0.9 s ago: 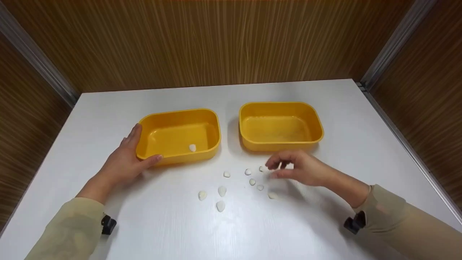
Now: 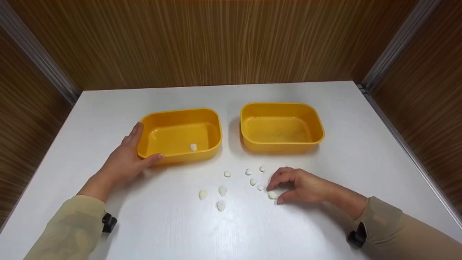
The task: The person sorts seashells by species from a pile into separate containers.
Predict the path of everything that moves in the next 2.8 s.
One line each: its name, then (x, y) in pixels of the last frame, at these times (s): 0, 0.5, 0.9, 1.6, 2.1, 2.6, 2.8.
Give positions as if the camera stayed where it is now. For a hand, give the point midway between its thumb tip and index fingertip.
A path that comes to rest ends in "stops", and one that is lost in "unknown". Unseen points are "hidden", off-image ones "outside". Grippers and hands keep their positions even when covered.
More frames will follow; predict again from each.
white seashell: (273, 195) (273, 194) (273, 195) (272, 192) (272, 181) (244, 140) (230, 127)
right hand: (276, 194) (275, 195) (275, 195) (276, 192) (274, 179) (248, 140) (235, 128)

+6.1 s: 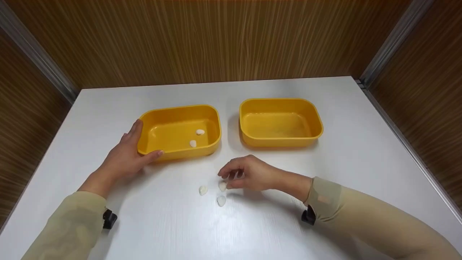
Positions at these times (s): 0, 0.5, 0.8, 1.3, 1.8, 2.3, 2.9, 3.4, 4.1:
white seashell: (222, 186) (222, 186) (222, 186) (222, 186) (222, 187) (223, 187) (223, 188) (225, 190) (209, 148)

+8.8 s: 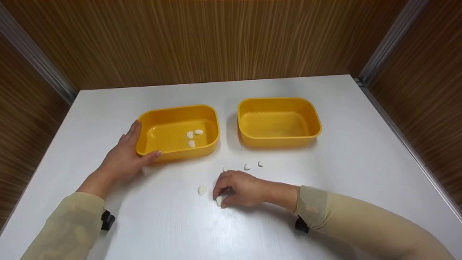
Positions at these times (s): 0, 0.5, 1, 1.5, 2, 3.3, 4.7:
white seashell: (219, 201) (219, 201) (220, 201) (220, 202) (220, 202) (198, 157) (177, 124)
right hand: (222, 201) (222, 200) (224, 199) (225, 199) (226, 200) (203, 158) (181, 120)

